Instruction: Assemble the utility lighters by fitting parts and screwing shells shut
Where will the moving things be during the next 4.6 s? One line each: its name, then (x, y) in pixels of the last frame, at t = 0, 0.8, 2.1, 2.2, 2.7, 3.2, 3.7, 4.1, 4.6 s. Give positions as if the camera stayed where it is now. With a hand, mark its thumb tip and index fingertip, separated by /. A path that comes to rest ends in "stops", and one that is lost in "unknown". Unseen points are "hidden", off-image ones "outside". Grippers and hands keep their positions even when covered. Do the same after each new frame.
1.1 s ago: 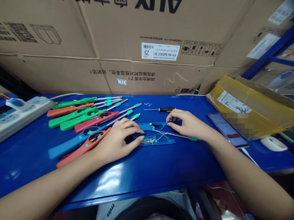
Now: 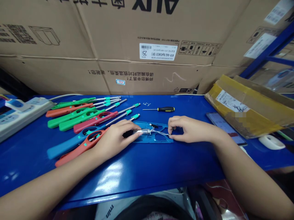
lighter gas tank with wires and metal nozzle: (157, 131) (155, 133) (161, 135) (161, 135) (161, 135) (162, 135) (158, 130) (155, 129) (155, 131)
small teal plastic trigger: hidden hidden (175, 124) (174, 118) (164, 115) (167, 116) (170, 121) (172, 126) (171, 128)
left hand: (140, 134)/(141, 131) (140, 134)/(145, 131) (144, 146)/(146, 140) (144, 144)/(145, 140) (145, 137)/(150, 134) (144, 135)/(145, 133) (141, 130)/(144, 127) stops
right hand: (172, 136)/(172, 137) (157, 127)/(157, 127) (174, 126)/(176, 125) (173, 121)/(174, 119) (160, 119)/(160, 116) (164, 117)/(163, 119) (167, 125)/(169, 130) (160, 133)/(160, 132) (165, 133)/(161, 134)

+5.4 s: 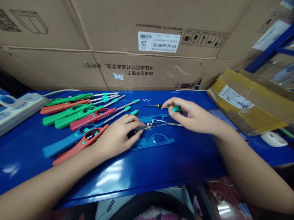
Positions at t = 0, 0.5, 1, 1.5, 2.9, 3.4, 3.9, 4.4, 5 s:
lighter gas tank with wires and metal nozzle: (156, 123) (158, 123) (158, 131) (156, 130) (156, 138) (156, 139) (156, 139) (153, 139) (155, 139)
small teal plastic trigger: (176, 109) (177, 119) (179, 123) (179, 127) (181, 128) (182, 130) (175, 127) (169, 131) (170, 124)
left hand: (142, 131)/(148, 127) (148, 129)/(149, 124) (145, 132)/(145, 130) (141, 128)/(146, 126) (143, 146)/(151, 144) (144, 144)/(149, 143) (146, 142)/(148, 141) (145, 147)/(149, 144) (145, 146)/(148, 142)
right hand: (169, 114)/(162, 110) (170, 122)/(169, 122) (171, 132)/(173, 129) (168, 135)/(171, 132) (172, 135)/(173, 133) (172, 138)/(172, 136) (162, 131)/(165, 132) (158, 135)/(157, 132) (164, 126)/(163, 127)

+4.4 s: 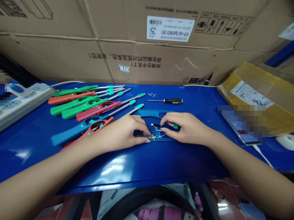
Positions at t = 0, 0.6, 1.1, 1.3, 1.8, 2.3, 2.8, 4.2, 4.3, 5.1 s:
blue lighter shell half: (157, 137) (157, 137) (157, 137) (158, 139) (154, 137) (153, 142) (155, 142) (158, 132) (158, 132) (156, 130)
small teal plastic trigger: (176, 126) (176, 119) (176, 126) (175, 126) (170, 128) (180, 115) (175, 122) (190, 129) (190, 128) (184, 123)
left hand: (150, 142)/(154, 138) (150, 140)/(153, 137) (151, 141)/(156, 138) (149, 142)/(157, 136) (147, 135)/(148, 132) (139, 143)/(144, 135) (151, 129)/(153, 129) (154, 140)/(152, 126) (154, 140)/(151, 125) (154, 137)/(152, 124)
right hand: (163, 130)/(162, 127) (170, 121)/(169, 122) (164, 127)/(166, 129) (162, 129)/(165, 129) (155, 136)/(158, 129) (170, 117)/(170, 119) (175, 124)/(169, 128) (178, 133)/(173, 137) (179, 133)/(173, 136) (170, 130)/(172, 131)

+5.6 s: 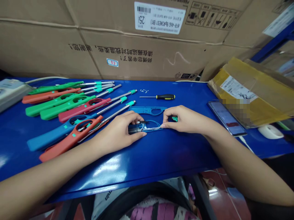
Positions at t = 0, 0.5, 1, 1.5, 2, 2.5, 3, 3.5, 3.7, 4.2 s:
blue lighter shell half: (148, 127) (147, 132) (144, 132) stops
lighter gas tank with wires and metal nozzle: (151, 128) (150, 134) (148, 134) stops
small teal plastic trigger: (175, 119) (165, 117) (150, 111) (151, 114) (149, 115) (152, 114) (148, 116) (147, 116) (148, 111) (149, 122)
left hand: (146, 133)/(144, 123) (140, 139)/(143, 128) (140, 128)/(146, 124) stops
right hand: (161, 126)/(166, 127) (158, 122)/(150, 118) (148, 116)/(146, 107) (147, 117)/(149, 113) (148, 114)/(149, 112) (148, 120)/(148, 111) (149, 114)/(149, 112) (147, 111)/(145, 113) (149, 112)/(148, 112) (148, 124)/(151, 123)

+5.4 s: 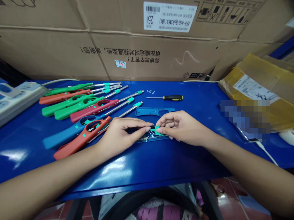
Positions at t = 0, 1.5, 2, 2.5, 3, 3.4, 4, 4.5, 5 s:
blue lighter shell half: (153, 137) (155, 138) (157, 137) (158, 136) (159, 137) (159, 136) (155, 132) stops
lighter gas tank with wires and metal nozzle: (155, 135) (158, 137) (160, 137) (160, 137) (161, 138) (160, 136) (155, 134) (154, 135) (153, 135)
small teal plastic trigger: (157, 130) (161, 132) (163, 132) (165, 133) (167, 135) (165, 134) (155, 131) (152, 131) (152, 132)
left hand: (151, 130)/(155, 127) (154, 143)/(165, 130) (154, 142)/(165, 129) (153, 140)/(162, 124) (152, 141)/(165, 128) (153, 141)/(162, 131) (147, 138)/(152, 128) (151, 135)/(154, 126) (151, 135)/(154, 126)
right hand: (155, 132)/(157, 130) (161, 132)/(160, 128) (164, 131)/(163, 126) (159, 131)/(162, 128) (163, 134)/(163, 131) (158, 130)/(165, 126) (166, 134)/(164, 135) (162, 132)/(161, 137) (161, 135)/(159, 135)

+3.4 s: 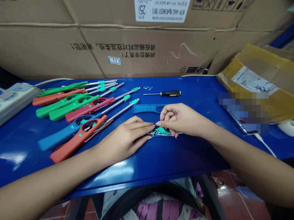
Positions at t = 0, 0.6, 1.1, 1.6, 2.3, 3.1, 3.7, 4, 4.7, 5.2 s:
blue lighter shell half: (155, 133) (152, 129) (150, 129) (150, 129) (151, 129) (151, 127) (150, 128) (150, 127) (149, 126) (149, 125)
lighter gas tank with wires and metal nozzle: (158, 133) (153, 131) (151, 132) (150, 132) (151, 132) (151, 133) (150, 133) (151, 133) stops
small teal plastic trigger: (162, 130) (152, 128) (150, 128) (149, 129) (150, 129) (151, 131) (152, 131) (153, 129) (155, 126) (153, 126)
left hand: (150, 138)/(159, 128) (144, 135)/(149, 125) (148, 132)/(151, 122) (148, 132)/(151, 123) (148, 134)/(149, 124) (146, 132)/(153, 125) (148, 133)/(154, 127) (147, 131)/(157, 125) (149, 130)/(153, 125) (147, 128)/(151, 125)
right hand: (155, 127)/(162, 122) (164, 130)/(161, 132) (160, 129)/(159, 133) (158, 132)/(156, 132) (157, 134)/(155, 128) (157, 133)/(155, 128) (153, 136)/(155, 130) (155, 133)/(157, 130) (153, 130)/(152, 122) (153, 130)/(151, 123)

